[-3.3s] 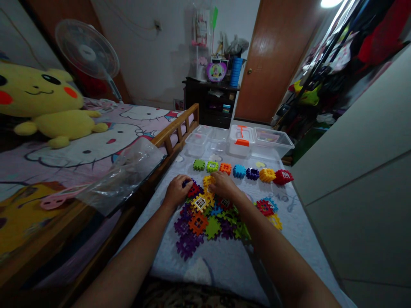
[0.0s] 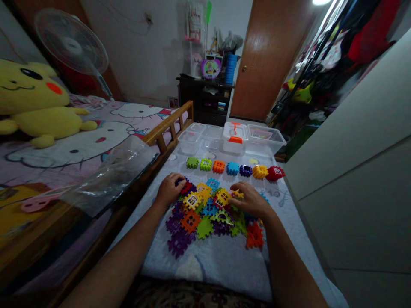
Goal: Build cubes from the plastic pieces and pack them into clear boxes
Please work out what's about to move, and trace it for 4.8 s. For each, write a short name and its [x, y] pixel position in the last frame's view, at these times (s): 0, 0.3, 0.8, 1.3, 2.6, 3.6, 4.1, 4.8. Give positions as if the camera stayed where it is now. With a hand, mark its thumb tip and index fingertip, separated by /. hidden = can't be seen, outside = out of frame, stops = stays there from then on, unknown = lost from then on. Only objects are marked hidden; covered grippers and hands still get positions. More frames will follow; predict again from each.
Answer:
yellow lattice tile: [222, 197] [224, 195] [238, 188] [237, 190] [237, 190] [239, 187] [265, 165] [262, 168]
right hand: [231, 200]/[230, 192] [224, 200]/[225, 198] [242, 186]/[240, 182] [236, 194]/[239, 185] [236, 194]/[242, 188] [237, 191]/[244, 185] [264, 171]/[263, 160] [262, 174]/[260, 165]

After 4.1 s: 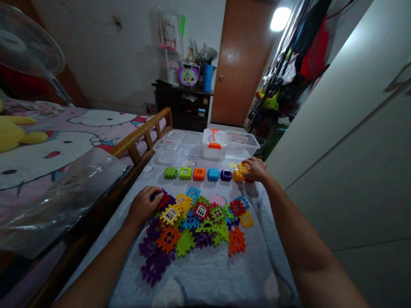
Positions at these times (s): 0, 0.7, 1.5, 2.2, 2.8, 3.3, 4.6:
red plastic tile: [238, 207] [238, 207] [238, 207] [237, 202] [239, 201] [234, 198] [233, 201]
right hand: [243, 174]/[242, 164] [241, 177]/[239, 168] [237, 209]/[238, 195] [238, 198]/[240, 197] [235, 207]/[235, 194] [233, 198]/[232, 191] [240, 181]/[238, 173]

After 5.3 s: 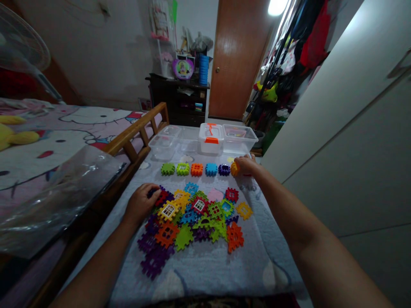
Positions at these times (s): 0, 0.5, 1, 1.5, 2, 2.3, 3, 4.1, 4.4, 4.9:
red plastic tile: [232, 195] [232, 195] [231, 193] [235, 183] [238, 184] [238, 190] [240, 189] [240, 190] [240, 190] hidden
red tile with white window: [199, 205] [199, 205] [199, 205] [199, 205] [199, 205] [199, 205] [199, 205] [218, 189] [242, 185] [240, 187]
right hand: [237, 178]/[236, 165] [236, 177]/[236, 166] [234, 198]/[234, 190] [238, 183]/[238, 184] [240, 184]/[238, 185] [239, 194]/[236, 191] [239, 192]/[238, 187] [217, 196]/[217, 183] [240, 190]/[242, 183] [239, 192]/[240, 184]

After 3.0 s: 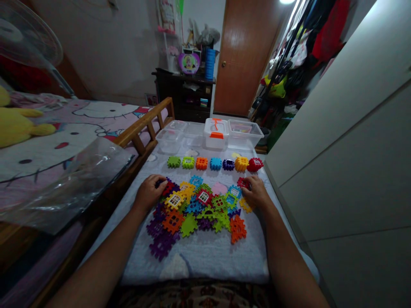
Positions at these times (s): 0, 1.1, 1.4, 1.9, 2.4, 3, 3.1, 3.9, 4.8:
red tile with white window: [204, 197] [222, 182] [246, 180] [244, 182] [244, 181] [244, 181] [247, 179] [256, 161] [258, 162]
right hand: [243, 187]/[242, 182] [221, 189]/[222, 177] [244, 185]/[246, 178] [242, 187]/[244, 179] [242, 186]/[244, 179] [243, 186]/[245, 180] [247, 185]/[248, 177] [259, 167]/[254, 159] [255, 170]/[258, 164]

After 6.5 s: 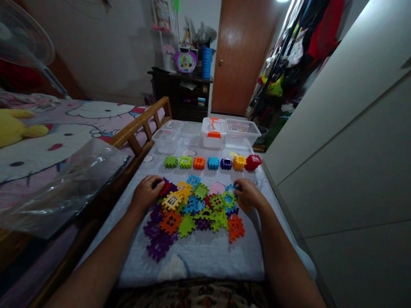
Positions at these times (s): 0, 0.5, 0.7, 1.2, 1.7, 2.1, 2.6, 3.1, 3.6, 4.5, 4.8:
light blue frame tile: [232, 189] [233, 185] [233, 184] [228, 179] [221, 185] [220, 187] [220, 189] hidden hidden hidden hidden
light blue plastic tile: [194, 181] [194, 181] [194, 181] [194, 181] [194, 181] [194, 180] [200, 173] [221, 185] stops
right hand: [237, 192]/[233, 187] [239, 186]/[236, 183] [240, 184]/[237, 182] [233, 180]/[232, 178] [225, 187]/[221, 187] [200, 179]/[199, 175] [206, 174]/[205, 172] [228, 190]/[225, 188] [225, 193]/[223, 186] stops

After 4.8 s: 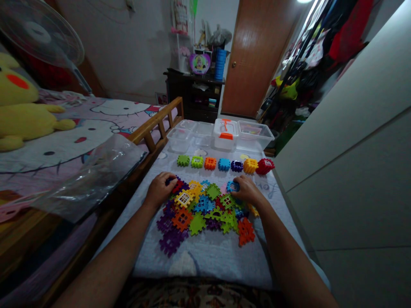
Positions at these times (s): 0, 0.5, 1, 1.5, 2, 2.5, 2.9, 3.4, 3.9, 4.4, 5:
light blue plastic tile: [232, 187] [233, 181] [226, 161] stops
lime green plastic tile: [213, 191] [213, 191] [213, 191] [213, 191] [213, 191] [213, 191] [213, 191] [216, 192] [234, 180] [226, 184] [228, 183]
left hand: [177, 180]/[176, 180] [177, 180]/[176, 180] [177, 179]/[176, 180] [177, 179]/[176, 180] [177, 179]/[176, 180] [176, 178]/[176, 180] [176, 178]/[176, 180] [176, 178]/[176, 180] [176, 178]/[176, 178] [207, 191]/[209, 185] [222, 205]/[223, 191]
right hand: [232, 192]/[233, 185] [232, 187]/[233, 178] [227, 167]/[226, 156] [226, 167]/[225, 158] [230, 167]/[228, 155] [225, 194]/[221, 184] [219, 194]/[215, 186] [225, 193]/[220, 190] [238, 182]/[235, 182] [233, 188]/[229, 185] [243, 183]/[239, 182]

